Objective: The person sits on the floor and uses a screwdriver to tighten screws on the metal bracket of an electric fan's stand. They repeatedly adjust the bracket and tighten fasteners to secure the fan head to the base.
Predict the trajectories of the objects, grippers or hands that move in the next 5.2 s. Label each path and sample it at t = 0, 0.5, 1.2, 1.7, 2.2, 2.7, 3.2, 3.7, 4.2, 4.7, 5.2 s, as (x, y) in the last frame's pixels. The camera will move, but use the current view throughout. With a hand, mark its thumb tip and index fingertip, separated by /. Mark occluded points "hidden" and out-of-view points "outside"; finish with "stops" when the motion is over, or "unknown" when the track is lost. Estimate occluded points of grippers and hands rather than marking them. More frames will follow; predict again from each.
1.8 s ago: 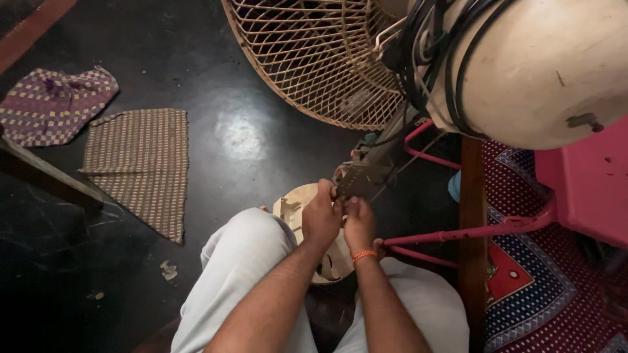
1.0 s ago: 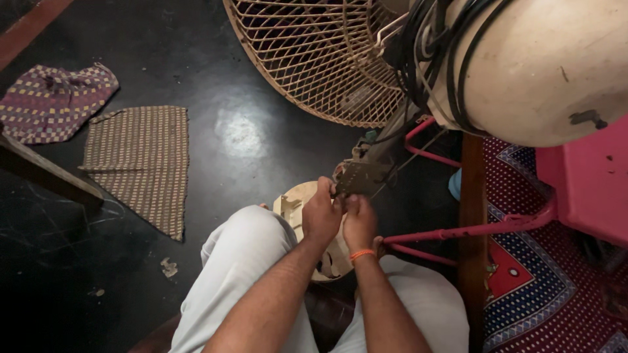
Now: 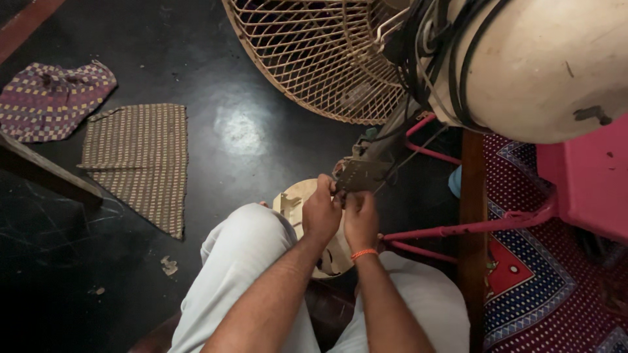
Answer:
left hand: (340, 193)/(331, 186) (340, 193)/(331, 186) (341, 193)/(333, 188) (340, 191)/(332, 188) (340, 192)/(333, 186) (335, 206)/(353, 209) (343, 205)/(360, 221) (346, 197)/(342, 173) (330, 198)/(330, 195) (331, 196)/(331, 193) (341, 192)/(336, 173)
right hand: (351, 194)/(353, 197) (349, 197)/(354, 197) (354, 192)/(345, 196) (350, 193)/(343, 198) (355, 195)/(345, 197) (338, 222)/(341, 211) (347, 229)/(348, 218) (363, 204)/(359, 203) (352, 196)/(344, 199) (349, 197)/(343, 198) (352, 193)/(346, 195)

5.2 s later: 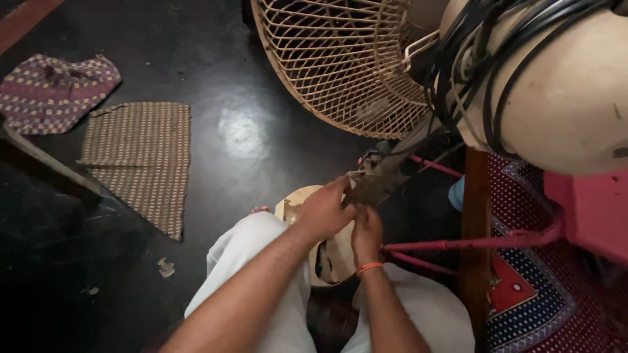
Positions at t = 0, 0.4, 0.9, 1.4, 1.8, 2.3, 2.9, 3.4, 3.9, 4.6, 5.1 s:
left hand: (352, 206)/(347, 186) (359, 197)/(352, 188) stops

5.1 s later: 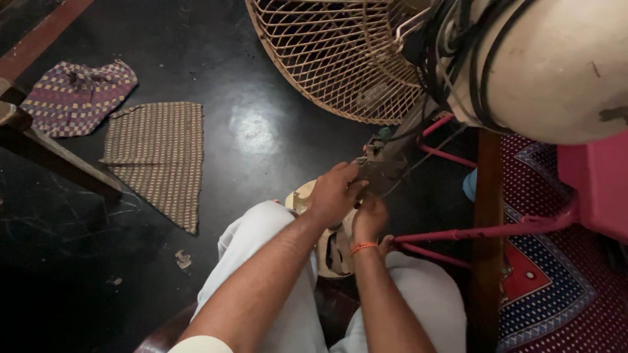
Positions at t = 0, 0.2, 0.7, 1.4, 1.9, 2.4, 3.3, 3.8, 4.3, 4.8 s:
long yellow screwdriver with green handle: hidden hidden hidden outside outside outside (405, 269) (376, 259) stops
left hand: (364, 183)/(358, 176) (365, 183)/(359, 177) (365, 182)/(358, 176) (366, 184)/(363, 171) (373, 186)/(366, 169) (369, 192)/(361, 165) (369, 219)/(379, 223) (371, 213)/(382, 214) stops
right hand: (370, 191)/(362, 190) (373, 193)/(363, 193) (374, 193)/(363, 193) (379, 193)/(370, 194) (580, 319)/(588, 318) outside (403, 300)/(399, 292) (373, 291)/(379, 281) stops

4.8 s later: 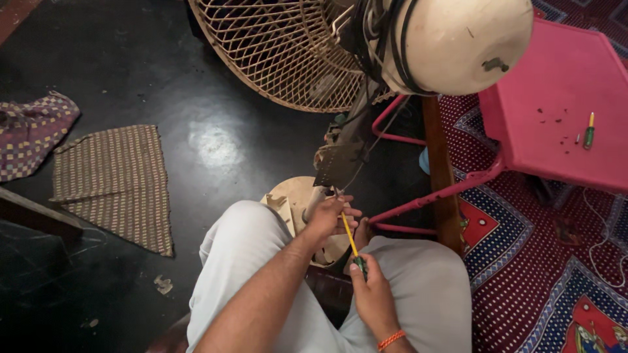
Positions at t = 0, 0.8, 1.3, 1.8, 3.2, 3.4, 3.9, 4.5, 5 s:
left hand: (340, 197)/(351, 199) (340, 195)/(351, 198) (337, 192)/(350, 196) (334, 192)/(348, 197) (323, 166)/(320, 154) stops
right hand: (355, 266)/(358, 258) (355, 269)/(364, 255) (358, 262)/(355, 258) (354, 263)/(354, 264) (352, 260)/(354, 261) (357, 262)/(355, 267) (351, 259)/(354, 255) (354, 255)/(345, 257) (354, 254)/(344, 259)

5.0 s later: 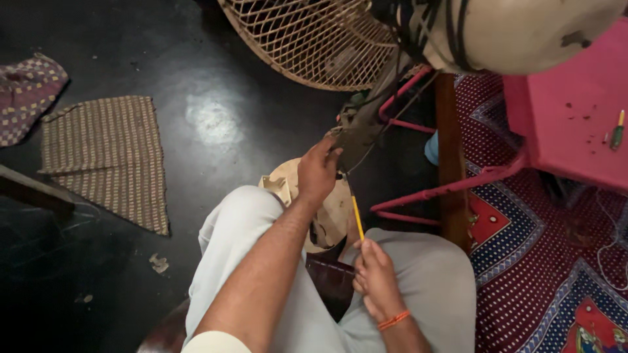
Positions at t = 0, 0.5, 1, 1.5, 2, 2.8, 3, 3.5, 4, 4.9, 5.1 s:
long yellow screwdriver with green handle: (359, 222) (359, 224) (380, 218) (376, 213) (376, 211) (393, 209) (391, 209) (398, 205) stops
left hand: (339, 150)/(335, 137) (340, 150)/(335, 135) (355, 140)/(344, 120) stops
right hand: (367, 243)/(356, 247) (371, 243)/(357, 249) (382, 256)/(376, 251) (378, 249)/(372, 246) (380, 247)/(371, 243) (405, 242)/(409, 233) (402, 245)/(413, 239) (412, 245)/(425, 240) (418, 243)/(433, 239) (413, 242)/(427, 237) (414, 241)/(426, 238)

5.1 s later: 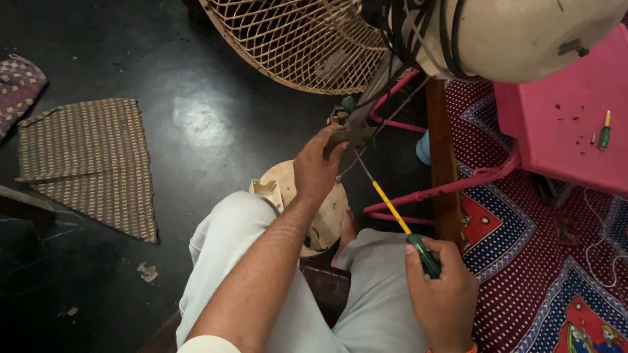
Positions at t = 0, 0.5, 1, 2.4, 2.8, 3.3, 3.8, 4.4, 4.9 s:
long yellow screwdriver with green handle: (394, 210) (398, 205) (394, 207) (390, 211) (384, 214) (383, 213) (382, 215) (377, 216) (383, 216)
right hand: (409, 247)/(421, 244) (416, 243)/(435, 237) (409, 247)/(425, 243) (405, 253)/(413, 241) (399, 257)/(408, 244) (398, 251)/(400, 245) (394, 250)/(394, 245) (385, 252)/(391, 248) (393, 250)/(393, 251)

